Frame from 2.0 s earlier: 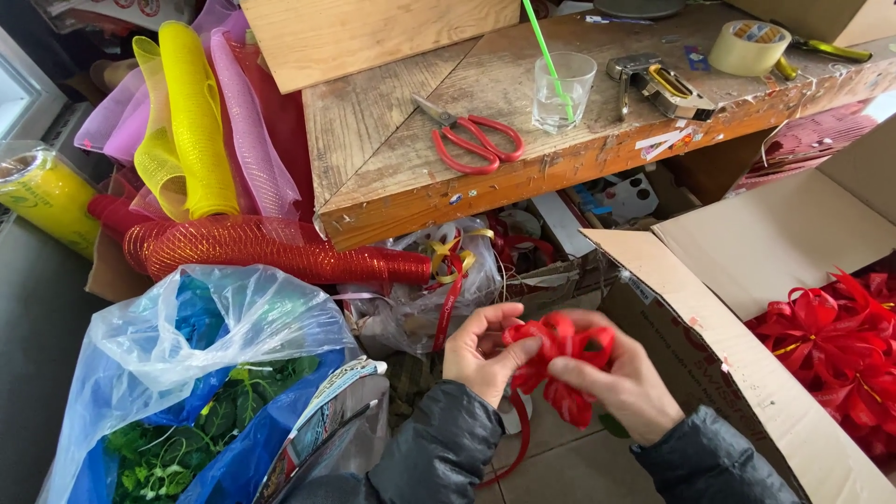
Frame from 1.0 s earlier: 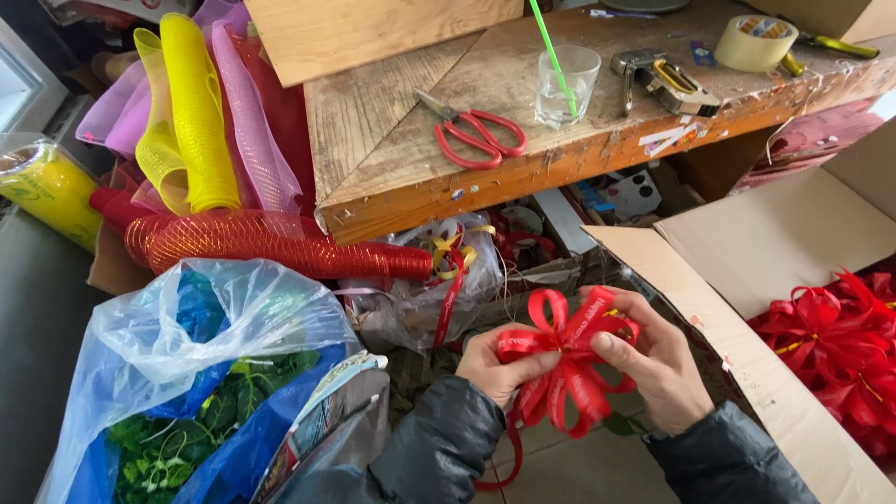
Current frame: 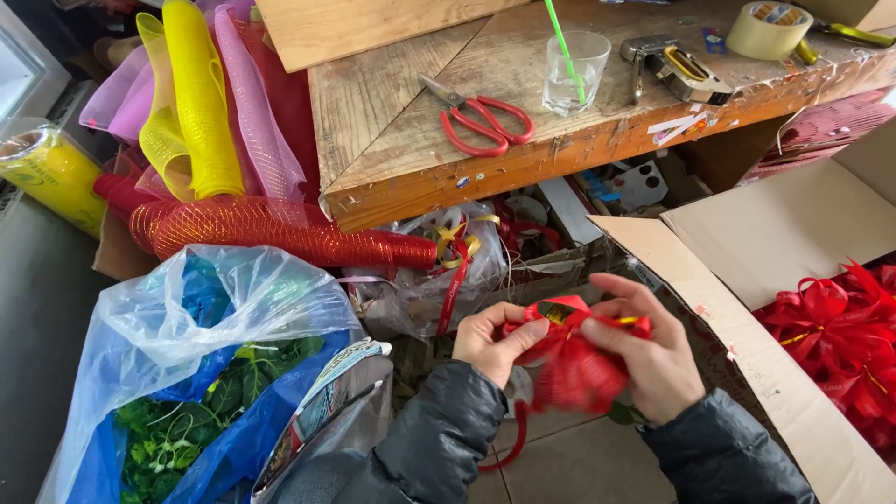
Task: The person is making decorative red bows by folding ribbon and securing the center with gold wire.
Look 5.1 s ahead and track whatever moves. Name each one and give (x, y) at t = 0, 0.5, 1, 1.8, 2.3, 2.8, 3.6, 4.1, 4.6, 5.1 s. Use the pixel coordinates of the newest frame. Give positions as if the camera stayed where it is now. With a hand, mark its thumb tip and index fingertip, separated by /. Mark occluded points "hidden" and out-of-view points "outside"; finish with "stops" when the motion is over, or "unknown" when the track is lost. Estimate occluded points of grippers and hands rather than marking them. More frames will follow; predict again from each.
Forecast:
red-handled scissors: (476, 118) (476, 118) (476, 118) (476, 118) (476, 118) (478, 127) (539, 372) stops
full red ribbon bow: (577, 353) (576, 348) (615, 324) (628, 288) (416, 282) (408, 313) (455, 290) (460, 281) (444, 266) (408, 258)
left hand: (547, 325)/(540, 324) (555, 345)/(539, 344) (555, 370)/(538, 287) (545, 372)/(556, 360) (442, 298)/(438, 260) (418, 297)/(402, 245) (474, 312)/(461, 242) (486, 317)/(472, 245) (481, 313)/(464, 242) (480, 302)/(439, 231)
right hand: (584, 328)/(585, 282) (576, 337)/(573, 301) (653, 301)/(645, 257) (689, 263)/(674, 232) (568, 202)/(567, 194) (490, 168)/(498, 140) (565, 396)/(533, 364) (547, 390)/(516, 376) (555, 389)/(527, 383) (578, 370)/(528, 383)

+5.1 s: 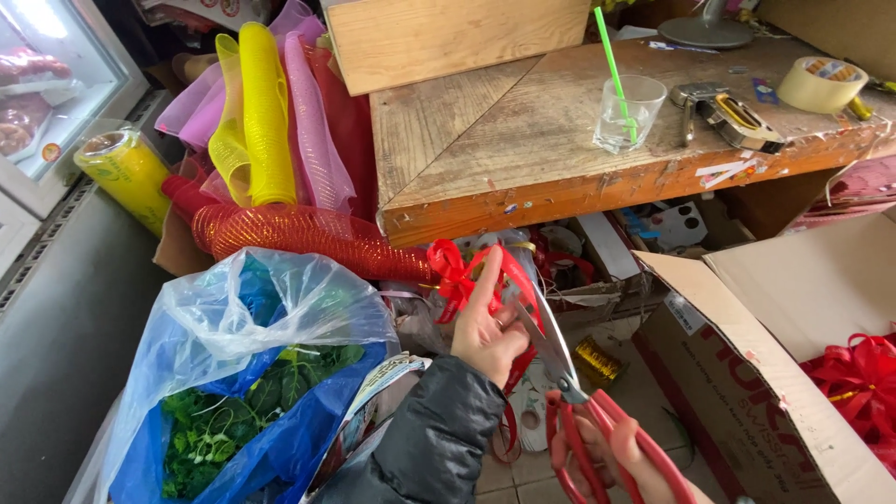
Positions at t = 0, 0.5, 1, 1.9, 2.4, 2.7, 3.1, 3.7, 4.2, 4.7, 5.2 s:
red-handled scissors: (578, 403) (581, 388) (580, 392) (517, 163) (511, 155) stops
full red ribbon bow: (462, 277) (508, 288) (509, 289) (478, 322) (493, 325) (606, 357) hidden hidden hidden hidden hidden
long red printed ribbon: hidden hidden hidden (490, 445) (490, 445) (490, 445) (490, 445) (518, 422) (583, 335) (610, 352) (629, 360)
left hand: (529, 326)/(494, 254) (557, 344)/(521, 271) (551, 342)/(515, 270) (444, 270)/(463, 284) (486, 278)/(498, 303) (529, 306)/(539, 320) (506, 285)/(518, 301) (484, 274)/(500, 288) (568, 325)/(563, 315) (616, 360)/(610, 346) (606, 383)/(601, 355)
right hand: (624, 403)/(567, 412) (621, 390)/(577, 391) (605, 398)/(540, 393) (508, 181)/(533, 159) (510, 333)/(494, 285) (632, 341)/(629, 335) (617, 381)/(612, 364) (494, 432)/(492, 431) (622, 345)/(606, 310) (609, 358)/(609, 330) (655, 329)/(642, 322)

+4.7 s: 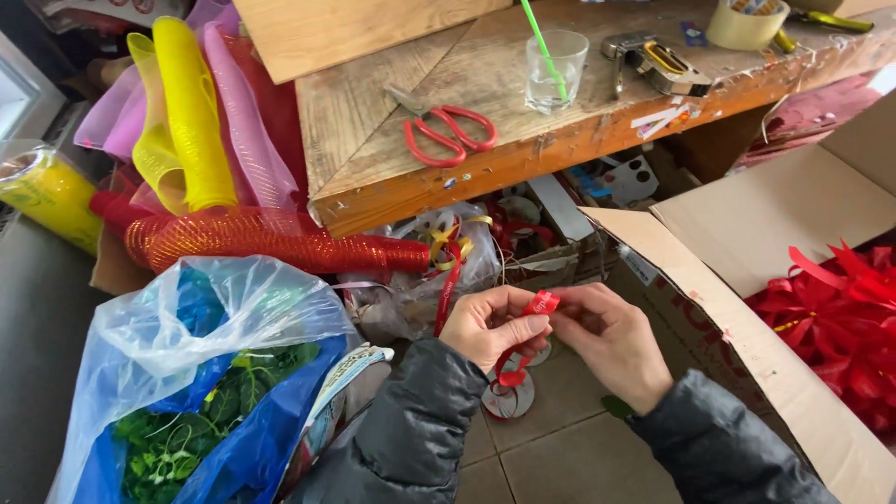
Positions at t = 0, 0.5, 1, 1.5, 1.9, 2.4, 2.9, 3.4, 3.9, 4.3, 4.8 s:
long red printed ribbon: (535, 315) (554, 321) (543, 318) (540, 318) (527, 313) (588, 345) (561, 326) (551, 327) (539, 315) (538, 319) (550, 318)
left hand: (550, 323)/(546, 309) (545, 345)/(542, 319) (550, 327)/(540, 321) (546, 325)/(540, 317) (538, 319)/(534, 316) (585, 359)/(583, 354) (563, 337)/(562, 331) (556, 337)/(557, 329) (548, 326)/(545, 319) stops
right hand: (549, 321)/(547, 294) (587, 286)/(577, 282) (571, 303)/(559, 276) (598, 297)/(595, 264) (771, 341)/(771, 326) (587, 342)/(581, 325) (793, 364)/(791, 350) (844, 336)/(839, 339) (580, 329)/(573, 322) (572, 332)/(571, 327) (563, 340)/(562, 332)

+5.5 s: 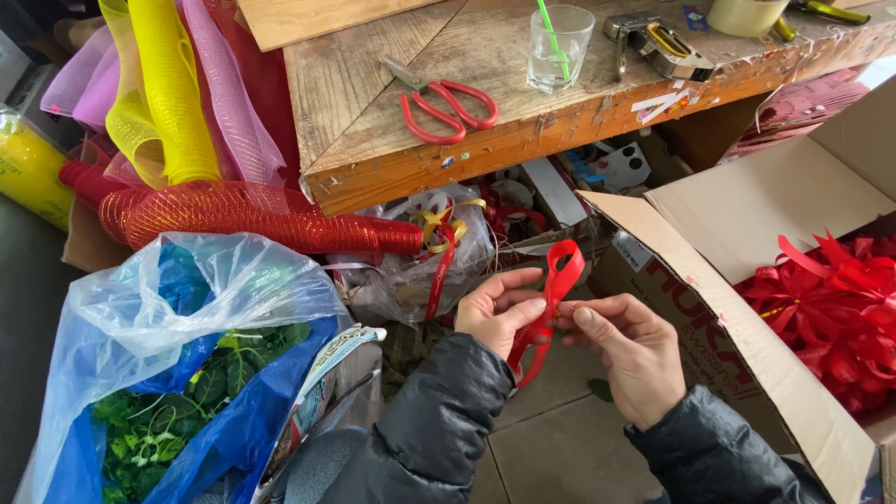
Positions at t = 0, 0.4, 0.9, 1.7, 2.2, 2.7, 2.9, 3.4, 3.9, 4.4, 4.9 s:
long red printed ribbon: (550, 301) (558, 295) (570, 298) (580, 298) (691, 266) (563, 299) (580, 400) (563, 443) (559, 323) (567, 321) (567, 322)
left hand: (542, 300)/(540, 275) (549, 303)/(534, 272) (554, 308)/(533, 272) (566, 315)/(539, 277) (581, 367)/(565, 359) (509, 192)/(508, 196) (533, 240)/(513, 217) (590, 367)/(598, 388) (532, 295)/(523, 286) (545, 319)/(536, 289) (552, 327)/(547, 293)
right hand: (581, 315)/(576, 314) (578, 315)/(574, 313) (579, 316)/(561, 296) (569, 304)/(566, 293) (735, 236)/(737, 243) (581, 391)/(570, 391) (530, 472)/(519, 468) (523, 467)/(511, 459) (566, 313)/(557, 308) (574, 308)/(565, 305) (574, 308)/(564, 309)

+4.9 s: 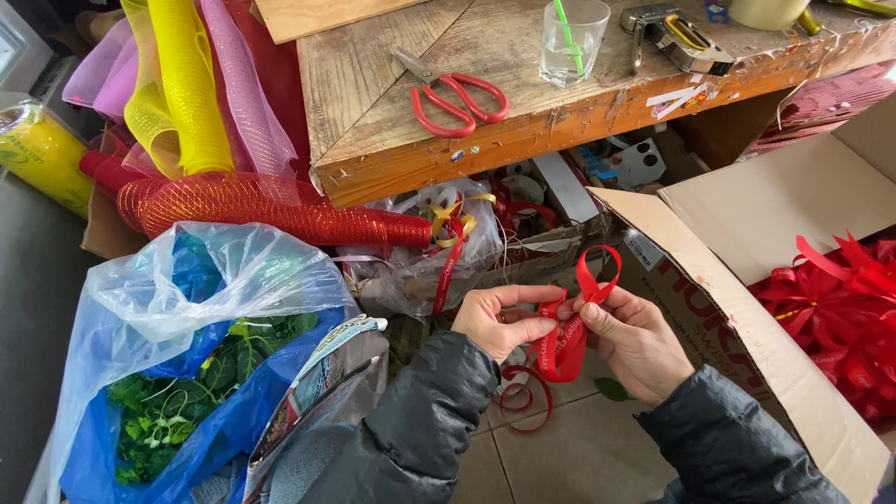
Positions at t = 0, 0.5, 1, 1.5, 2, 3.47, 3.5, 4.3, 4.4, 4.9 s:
long red printed ribbon: (574, 319) (574, 316) (576, 311) (581, 312) (599, 310) (580, 308) (582, 307) (582, 311) (582, 309) (572, 318)
right hand: (581, 305)/(572, 306) (574, 301)/(566, 298) (565, 306)/(561, 299) (560, 316)/(559, 299) (592, 317)/(582, 325) (576, 312)/(569, 307) (579, 311)/(569, 308) (587, 312)/(575, 303) (581, 315)/(572, 306) (565, 324)/(555, 320)

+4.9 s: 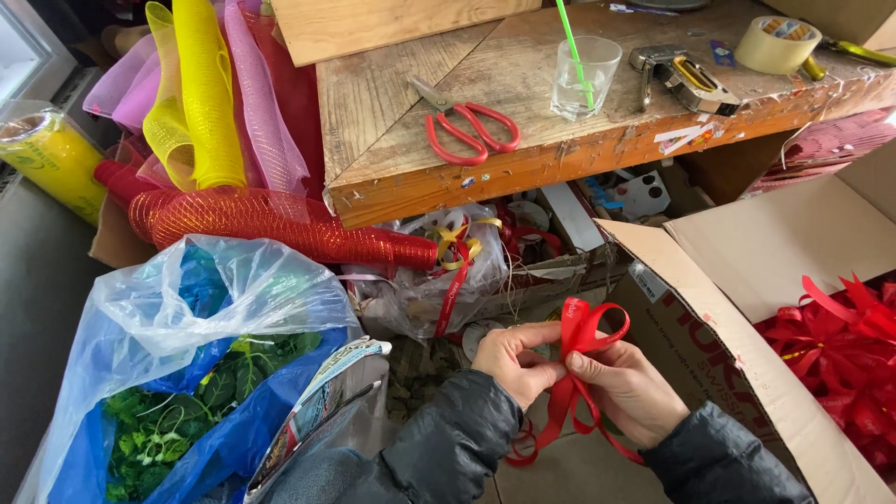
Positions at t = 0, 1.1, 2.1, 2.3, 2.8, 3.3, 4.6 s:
long red printed ribbon: (580, 353) (541, 423) (587, 336) stops
left hand: (563, 367)/(580, 329) (597, 223)/(566, 217) (535, 323)/(537, 324) (542, 337)/(522, 309) (550, 347)/(556, 320) (556, 355)/(563, 324) (571, 362)/(575, 320)
right hand: (573, 358)/(563, 353) (561, 475)/(547, 466) (592, 333)/(579, 336) (594, 338)/(578, 333) (593, 340)/(573, 332) (593, 338)/(574, 331) (580, 341)/(565, 331)

